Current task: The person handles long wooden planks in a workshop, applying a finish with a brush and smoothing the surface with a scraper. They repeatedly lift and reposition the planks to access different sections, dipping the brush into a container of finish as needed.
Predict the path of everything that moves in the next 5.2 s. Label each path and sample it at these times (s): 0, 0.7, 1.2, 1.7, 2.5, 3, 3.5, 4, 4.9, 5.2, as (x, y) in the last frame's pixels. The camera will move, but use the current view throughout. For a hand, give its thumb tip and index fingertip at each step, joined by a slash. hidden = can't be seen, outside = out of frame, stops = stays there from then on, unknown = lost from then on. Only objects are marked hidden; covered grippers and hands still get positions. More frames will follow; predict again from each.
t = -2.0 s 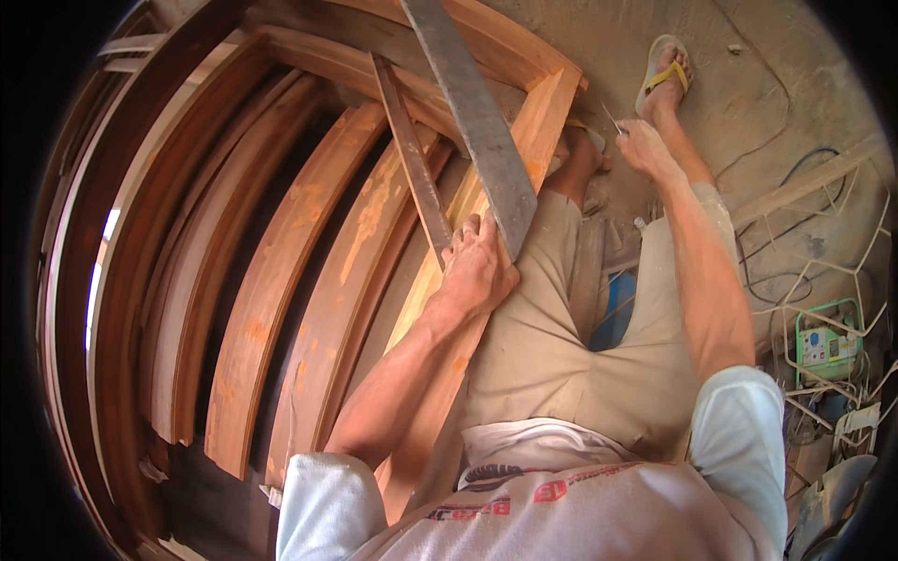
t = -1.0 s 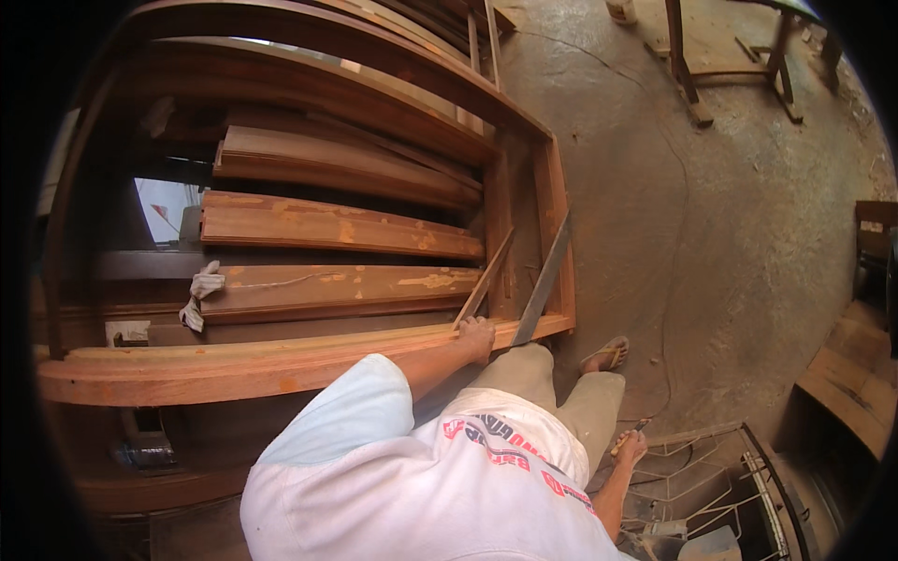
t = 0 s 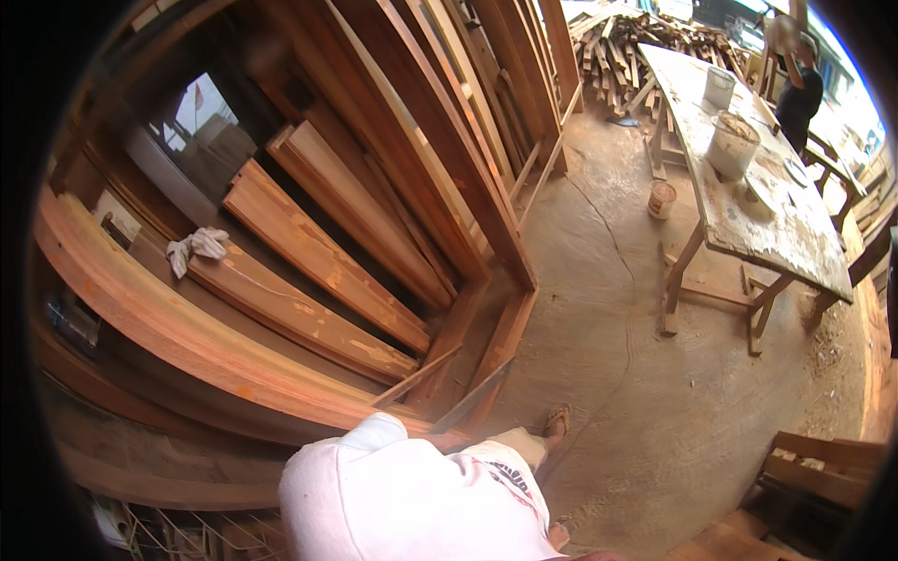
metal putty scraper: (594, 482) (663, 397) (637, 285) (766, 223) (794, 199) (753, 130) (745, 133) (749, 132) (775, 143) (774, 143)
round white bucket lid: (759, 194) (759, 194) (759, 194) (759, 194) (774, 182) (736, 118) stops
left hand: (459, 443)/(466, 444) (519, 383)/(510, 381) (535, 437)/(533, 446) (553, 374)/(542, 379) (566, 403)/(559, 408) (555, 371)/(544, 376) (562, 394)/(549, 397) (538, 348)/(529, 351) (532, 309)/(525, 315) (544, 298)/(533, 304)
right hand: (563, 519)/(556, 522) (659, 402)/(657, 402) (651, 296)/(646, 284) (761, 220)/(764, 216) (776, 197)/(778, 198) (745, 133)/(747, 132) (743, 141)/(744, 139) (744, 137)/(747, 136) (764, 145)/(769, 153) (767, 148)/(769, 151)

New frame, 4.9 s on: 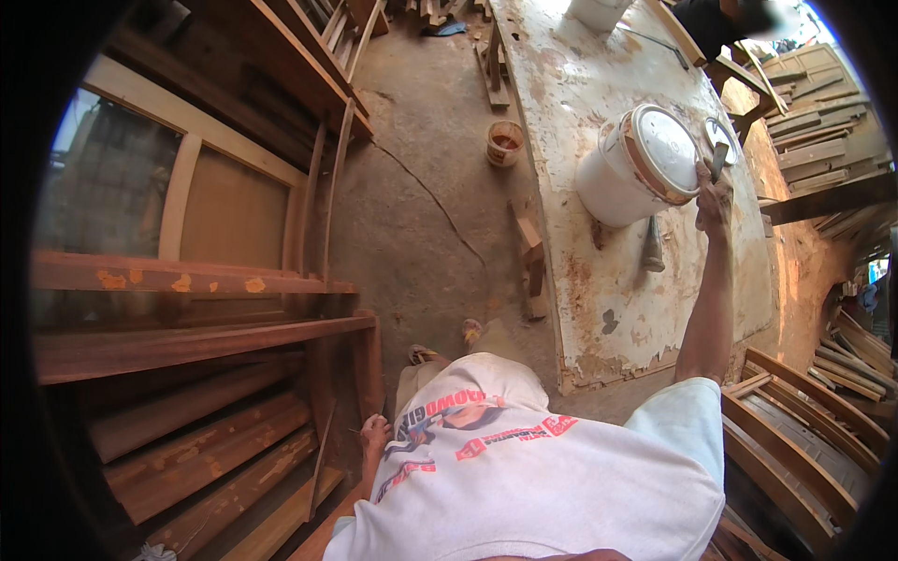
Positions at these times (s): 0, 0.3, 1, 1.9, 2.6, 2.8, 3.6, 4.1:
metal putty scraper: (720, 157) (718, 162) (711, 178) (318, 294) (290, 296) (290, 305) (241, 322) (204, 328)
left hand: (380, 415)/(376, 412) (386, 407)/(379, 402) (401, 406)/(394, 406) (242, 355)/(226, 367) (208, 341)/(199, 350) (207, 342)/(193, 351) (193, 362)/(176, 366) (142, 360)/(124, 359)
right hand: (700, 162)/(701, 162) (705, 173)/(704, 167) (701, 172)/(704, 161) (328, 296)/(333, 289) (299, 295)/(301, 289) (297, 298)/(298, 294) (247, 324)/(254, 320) (211, 331)/(216, 326)

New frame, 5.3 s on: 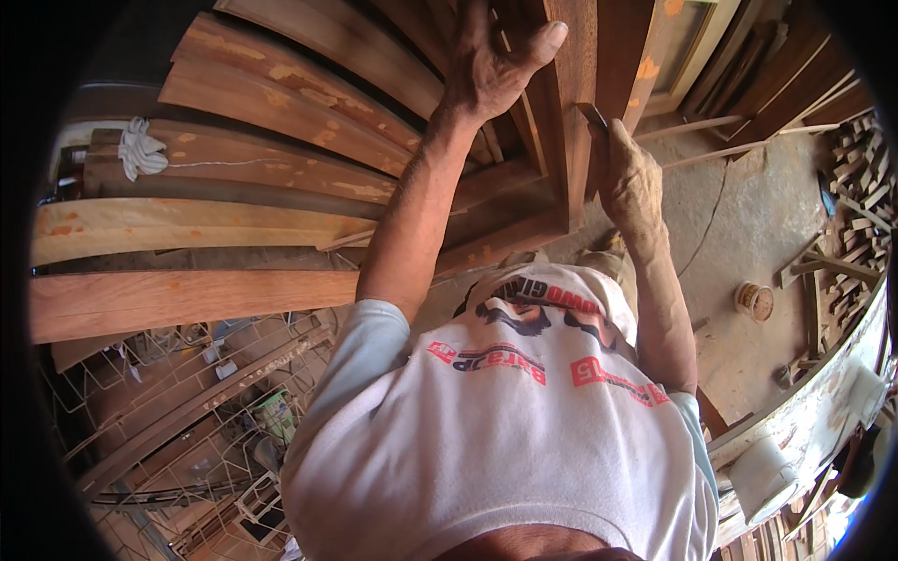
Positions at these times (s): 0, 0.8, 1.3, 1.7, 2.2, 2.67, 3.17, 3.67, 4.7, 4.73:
metal putty scraper: (593, 118) (588, 130) (588, 135) (586, 157) (592, 155) (583, 152) (589, 166) (582, 162) (583, 173) (583, 173)
left hand: (567, 27)/outside (561, 27)/outside (585, 56)/outside (582, 50)/outside (585, 50)/outside (583, 51)/outside (579, 48)/outside stops
right hand: (598, 137)/(608, 143) (591, 148)/(600, 154) (585, 145)/(593, 145) (583, 159)/(590, 160) (591, 164)/(591, 153) (581, 159)/(588, 165) (586, 173)/(594, 180) (580, 170)/(588, 178) (582, 179)/(589, 186) (582, 179)/(588, 186)

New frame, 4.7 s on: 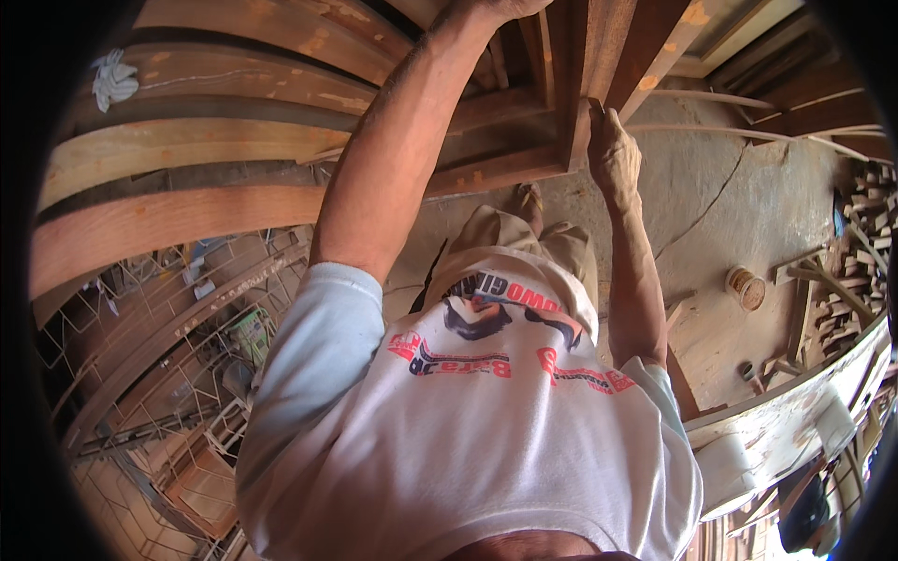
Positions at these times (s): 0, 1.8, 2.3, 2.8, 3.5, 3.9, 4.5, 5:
metal putty scraper: (596, 108) (606, 102) (604, 111) (608, 139) (653, 40) (651, 20) (651, 27) (646, 37)
right hand: (594, 114)/(600, 123) (598, 113)/(605, 111) (596, 122)/(602, 121) (605, 144)/(609, 142) (635, 48)/(654, 30) (640, 31)/(661, 17) (641, 39)/(655, 15) (632, 47)/(655, 28)

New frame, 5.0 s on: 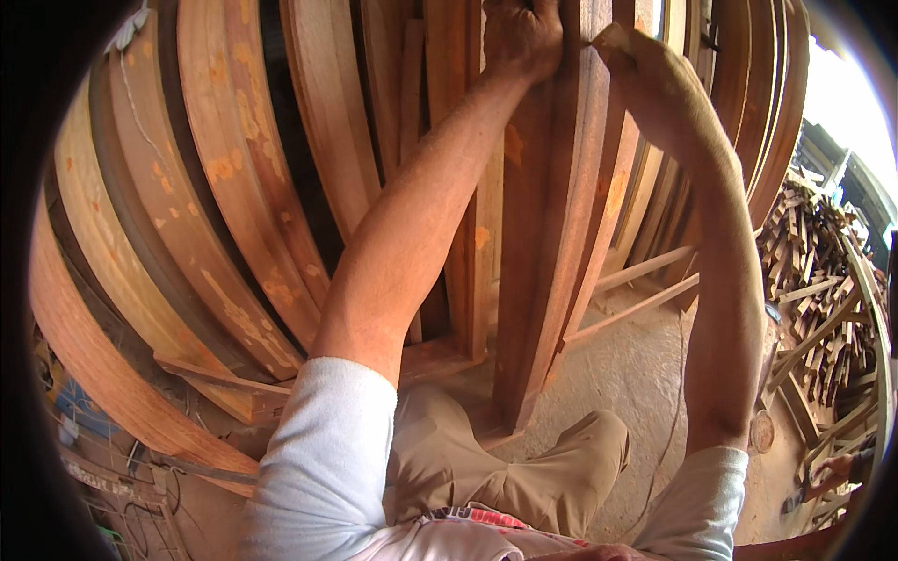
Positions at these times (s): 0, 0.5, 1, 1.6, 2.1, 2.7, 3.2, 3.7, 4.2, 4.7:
metal putty scraper: (612, 41) (605, 87) (623, 70) (604, 91) (597, 149) (593, 183) (584, 230) (578, 258) (634, 110) outside
right hand: (605, 43)/(613, 43) (606, 90)/(612, 89) (617, 74)/(616, 71) (599, 95)/(601, 93) (591, 159)/(607, 170) (586, 196)/(595, 200) (577, 239)/(591, 248) (569, 276)/(581, 282) (638, 117)/(626, 105) outside

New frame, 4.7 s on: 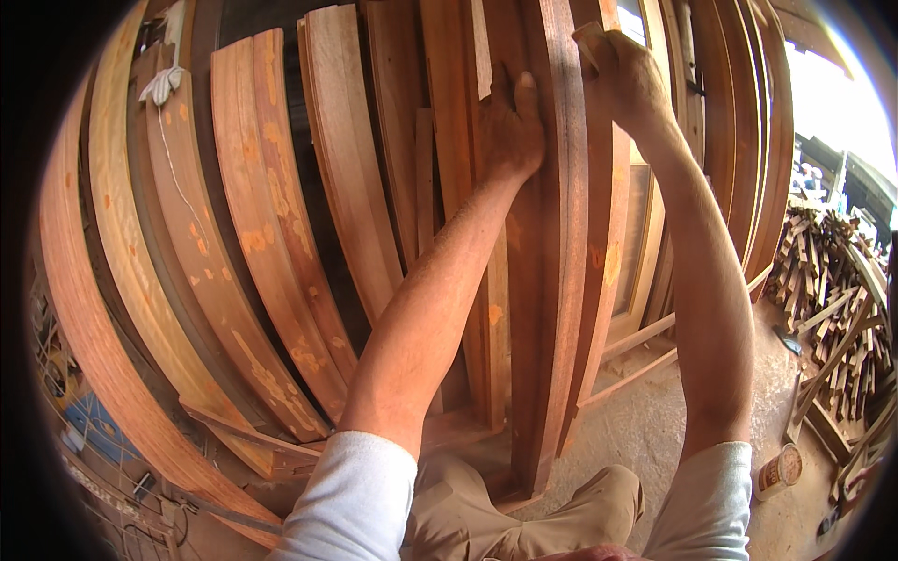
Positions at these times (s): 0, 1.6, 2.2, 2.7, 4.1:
right hand: (589, 58)/(579, 38) (588, 44)/(589, 53) (573, 38)/(573, 48) (594, 56)/(575, 39) (577, 64)/(567, 61)

